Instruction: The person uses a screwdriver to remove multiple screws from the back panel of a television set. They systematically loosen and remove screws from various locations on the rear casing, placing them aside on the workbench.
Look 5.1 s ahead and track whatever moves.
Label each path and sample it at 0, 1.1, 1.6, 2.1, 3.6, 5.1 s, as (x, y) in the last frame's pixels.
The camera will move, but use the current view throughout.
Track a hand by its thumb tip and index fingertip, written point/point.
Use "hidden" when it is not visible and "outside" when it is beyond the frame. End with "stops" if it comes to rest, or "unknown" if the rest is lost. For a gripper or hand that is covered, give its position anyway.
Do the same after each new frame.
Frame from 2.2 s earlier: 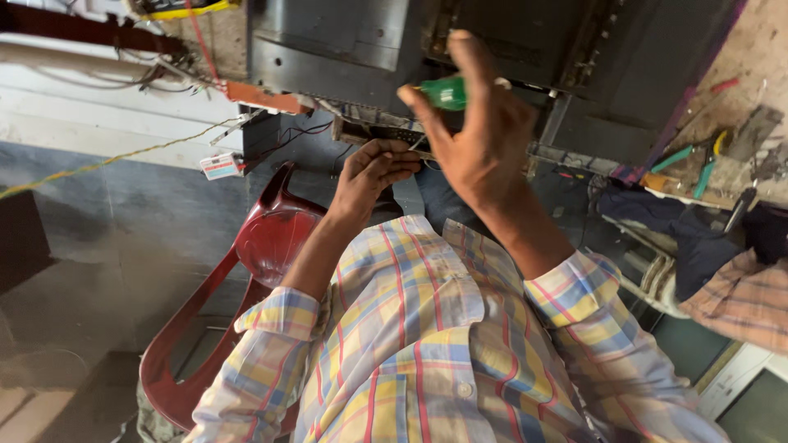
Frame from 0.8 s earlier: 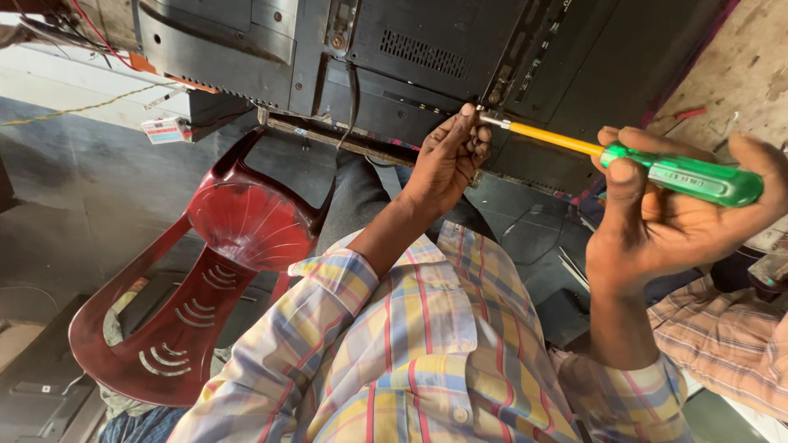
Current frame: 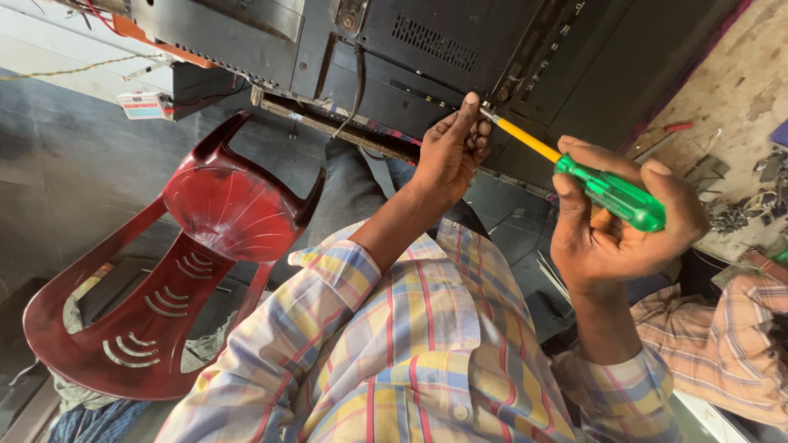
green-handled screwdriver with yellow shaft: (576, 172) (560, 147) (539, 102) (534, 110) (606, 97) (617, 98)
left hand: (469, 98)/(476, 120) (475, 88)/(490, 105) (470, 79)/(481, 106) (460, 91)/(461, 95) (501, 77)/(492, 99) (476, 104)/(489, 92)
right hand: (562, 174)/(653, 162) (543, 149)/(630, 123) (520, 104)/(596, 69) (518, 110)/(594, 72) (583, 100)/(663, 69) (604, 82)/(657, 91)

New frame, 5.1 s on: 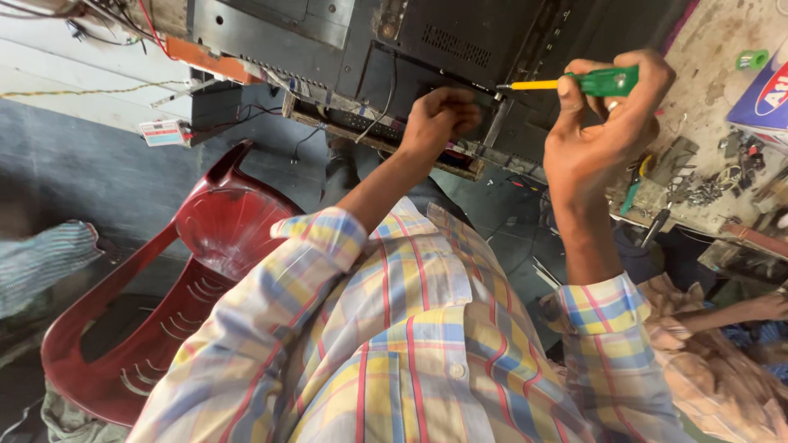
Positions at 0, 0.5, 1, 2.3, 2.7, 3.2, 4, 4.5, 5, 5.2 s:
green-handled screwdriver with yellow shaft: (579, 84) (607, 94) (557, 108) (541, 102) (546, 119) (563, 141) (708, 152) (719, 148) (725, 139) (729, 132)
left hand: (460, 110)/(471, 99) (435, 119)/(442, 119) (423, 112)/(429, 112) (417, 104)/(414, 74) (415, 104)/(411, 68) (434, 96)/(408, 46) (530, 98)/(534, 103) (549, 106)/(556, 114) (562, 94)/(567, 107) (570, 90)/(578, 96)
right hand: (566, 72)/(611, 74) (599, 99)/(659, 86) (558, 107)/(622, 89) (545, 107)/(602, 81) (551, 121)/(608, 100) (560, 142)/(612, 134) (714, 161)/(762, 163) (730, 156)/(774, 159) (742, 140)/(784, 143) (743, 137)/outside

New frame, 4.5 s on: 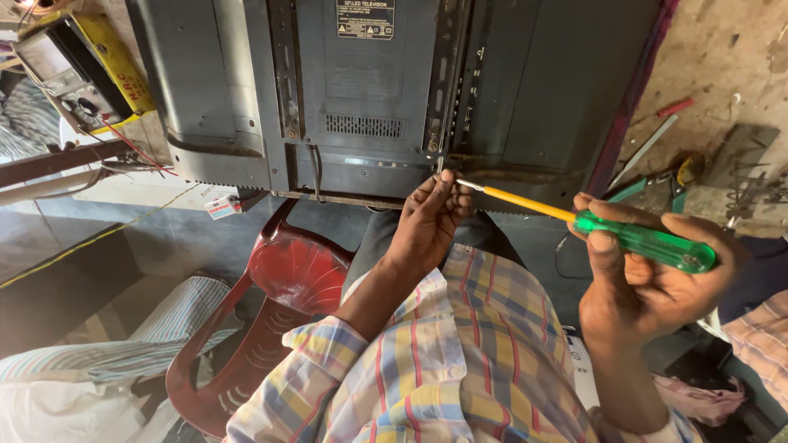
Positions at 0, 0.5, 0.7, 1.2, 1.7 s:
green-handled screwdriver with yellow shaft: (589, 223) (602, 206) (603, 198) (608, 190) (530, 222)
left hand: (442, 175)/(453, 180) (447, 162)/(459, 173) (449, 159)/(463, 162) (461, 187)/(438, 176) (445, 180)/(390, 151)
right hand: (600, 233)/(666, 229) (615, 210)/(686, 201) (615, 206)/(687, 194) (620, 197)/(692, 187) (532, 227)/(589, 215)

